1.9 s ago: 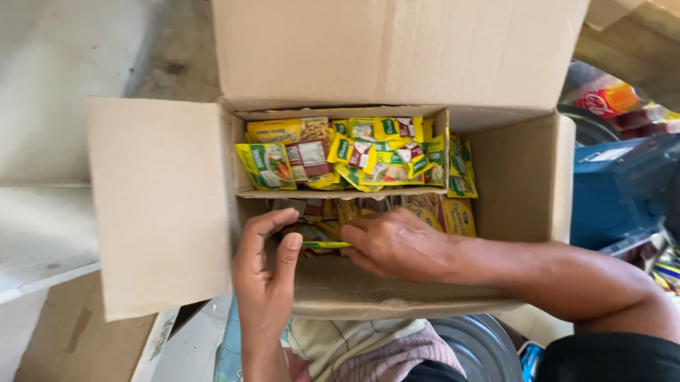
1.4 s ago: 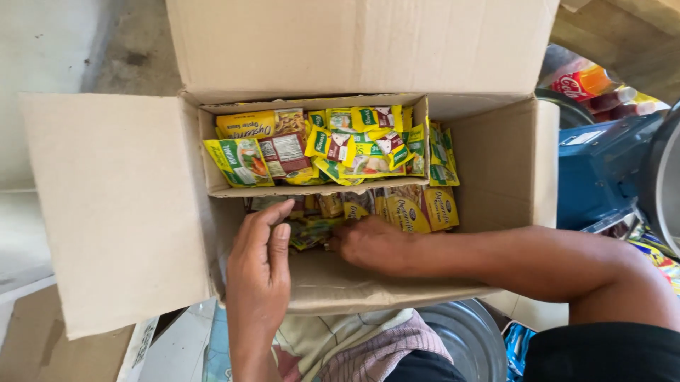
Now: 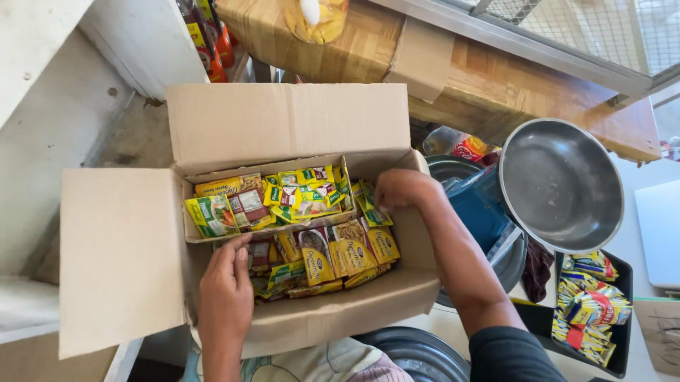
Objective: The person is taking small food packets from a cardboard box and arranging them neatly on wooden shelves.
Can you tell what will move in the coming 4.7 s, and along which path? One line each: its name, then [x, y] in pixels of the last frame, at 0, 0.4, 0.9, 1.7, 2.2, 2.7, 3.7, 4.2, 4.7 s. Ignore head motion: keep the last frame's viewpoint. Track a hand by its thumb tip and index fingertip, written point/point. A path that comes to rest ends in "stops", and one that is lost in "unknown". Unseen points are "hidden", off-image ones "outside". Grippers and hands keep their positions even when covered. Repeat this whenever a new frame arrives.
bunch of yellow-green Knorr sinigang packets: [369, 206] [369, 206] [363, 197] [358, 191] [353, 192] [355, 191] [362, 189] [282, 205] [290, 208]
left hand: [242, 248]/[246, 236] [244, 249]/[241, 236] [250, 247]/[246, 234] [251, 240]/[246, 229] [247, 240]/[242, 228] [249, 235]/[244, 223] [222, 245]/[223, 230] [213, 245]/[219, 227] [223, 247]/[224, 234]
right hand: [380, 209]/[378, 207] [363, 205]/[367, 191] [379, 185]/[379, 179] [365, 177]/[366, 176] [362, 177]/[363, 176] [358, 191]/[350, 188] [382, 190]/[384, 190] [319, 199]/[305, 187] [323, 190]/[308, 181]

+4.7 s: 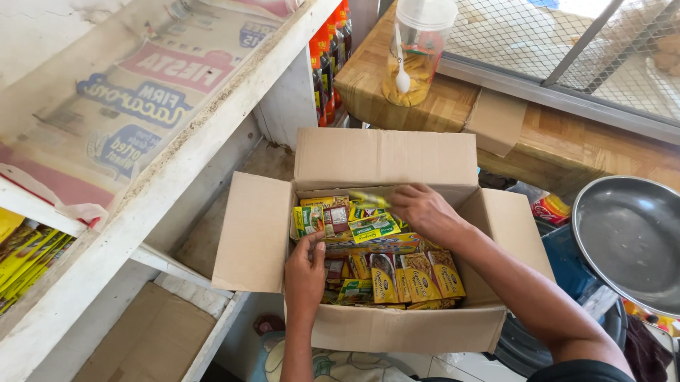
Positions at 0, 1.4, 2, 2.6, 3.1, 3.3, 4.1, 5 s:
bunch of yellow-green Knorr sinigang packets: [374, 225] [346, 245] [345, 249] [365, 231] [365, 231] [365, 231] [366, 220] [346, 239]
left hand: [322, 243]/[322, 235] [334, 251]/[332, 246] [342, 254]/[339, 247] [304, 243]/[304, 231] [268, 256]/[257, 241] [281, 253]/[279, 238] [304, 244]/[306, 235] [331, 246]/[322, 220]
right hand: [403, 214]/[392, 205] [354, 239]/[349, 231] [356, 249]/[356, 243] [379, 206]/[380, 199] [367, 239]/[343, 219] [318, 220]/[318, 207] [377, 248]/[359, 204] [363, 265]/[346, 225]

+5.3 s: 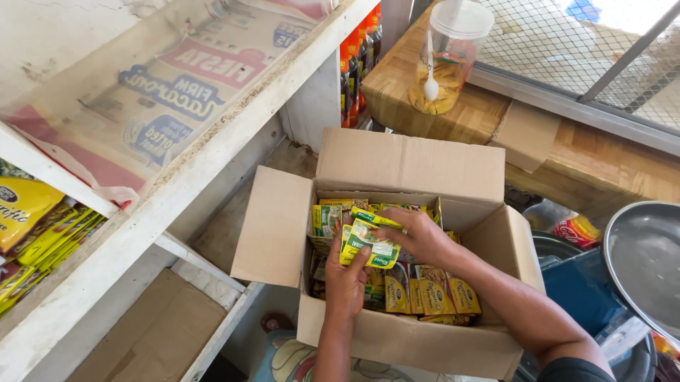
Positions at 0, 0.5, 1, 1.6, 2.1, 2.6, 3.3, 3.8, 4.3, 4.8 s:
bunch of yellow-green Knorr sinigang packets: [369, 242] [362, 242] [363, 243] [346, 248] [360, 250] [375, 262] [386, 265] [326, 288] [258, 315] [179, 345]
yellow-green Knorr sinigang packet: hidden hidden hidden [387, 224] [376, 228] [372, 231] [380, 232] [320, 261] [236, 302] [111, 364]
left hand: [367, 248]/[347, 219] [360, 243]/[341, 229] [341, 239]/[341, 229] [344, 248]/[317, 234] [348, 248]/[353, 239] [368, 248]/[372, 250] [370, 254]/[370, 253] unknown
right hand: [380, 239]/[376, 215] [380, 234]/[377, 231] [387, 230]/[389, 232] [387, 237]/[378, 206] [393, 224]/[388, 210] [390, 232]/[386, 224] [403, 243]/[400, 209] unknown

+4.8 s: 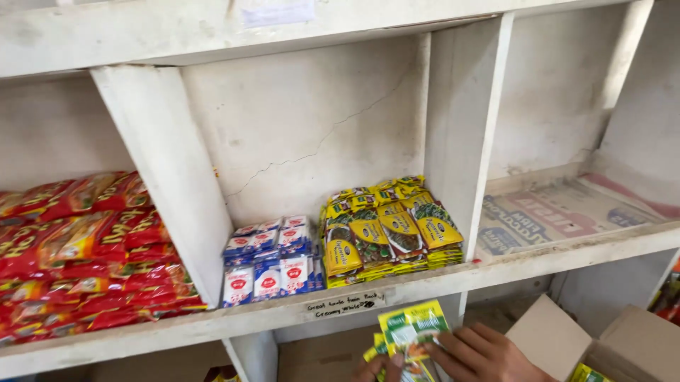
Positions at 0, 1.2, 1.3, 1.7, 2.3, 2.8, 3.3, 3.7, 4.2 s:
bunch of yellow-green Knorr sinigang packets: [398, 361] [327, 181] [328, 183] [336, 194] [320, 196] [321, 196] [333, 196] [335, 193] [341, 199]
yellow-green Knorr sinigang packet: [414, 327] [387, 185] [387, 186] [396, 172] stops
left hand: [395, 357]/[395, 360] [332, 189]/[331, 174] [333, 191]/[333, 177] [344, 198]/[319, 175] [308, 192]/[303, 184] [308, 195]/[304, 185] [322, 190]/[312, 180] [319, 192]/[316, 185] [329, 205]/[330, 203]
right hand: [460, 367]/[433, 343] [407, 187]/[410, 187] [407, 187]/[411, 186] [363, 195]/[340, 184] [379, 181]/[379, 177] [381, 197]/[381, 196] [352, 188]/[336, 182] [348, 190]/[348, 185] [364, 202]/[351, 198]

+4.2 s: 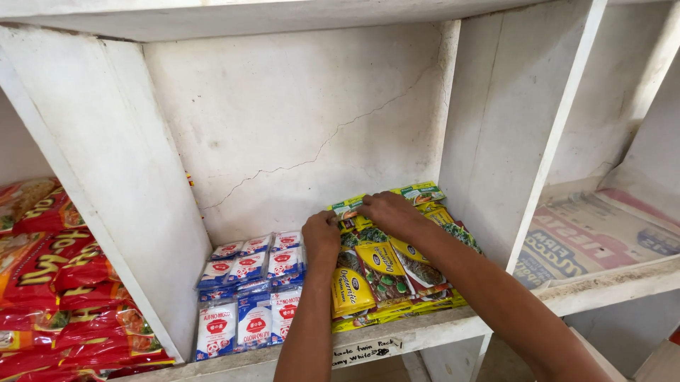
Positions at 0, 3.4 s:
bunch of yellow-green Knorr sinigang packets: [347, 210] [342, 195]
left hand: [333, 217]/[333, 214] [323, 194]/[322, 194]

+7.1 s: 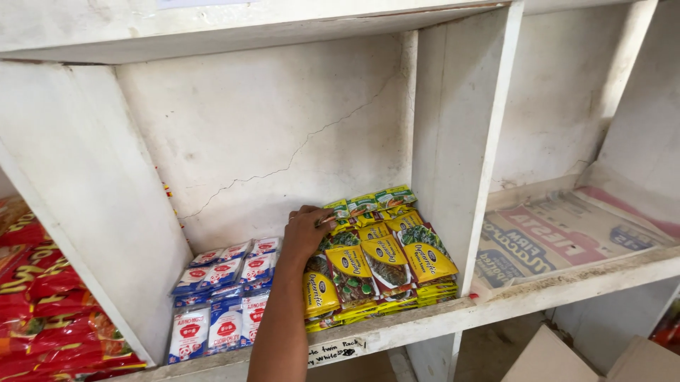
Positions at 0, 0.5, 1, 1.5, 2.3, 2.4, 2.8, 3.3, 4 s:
left hand: [333, 224]/[330, 211] [324, 205]/[321, 194] [450, 347]/[455, 338] outside outside outside outside outside outside

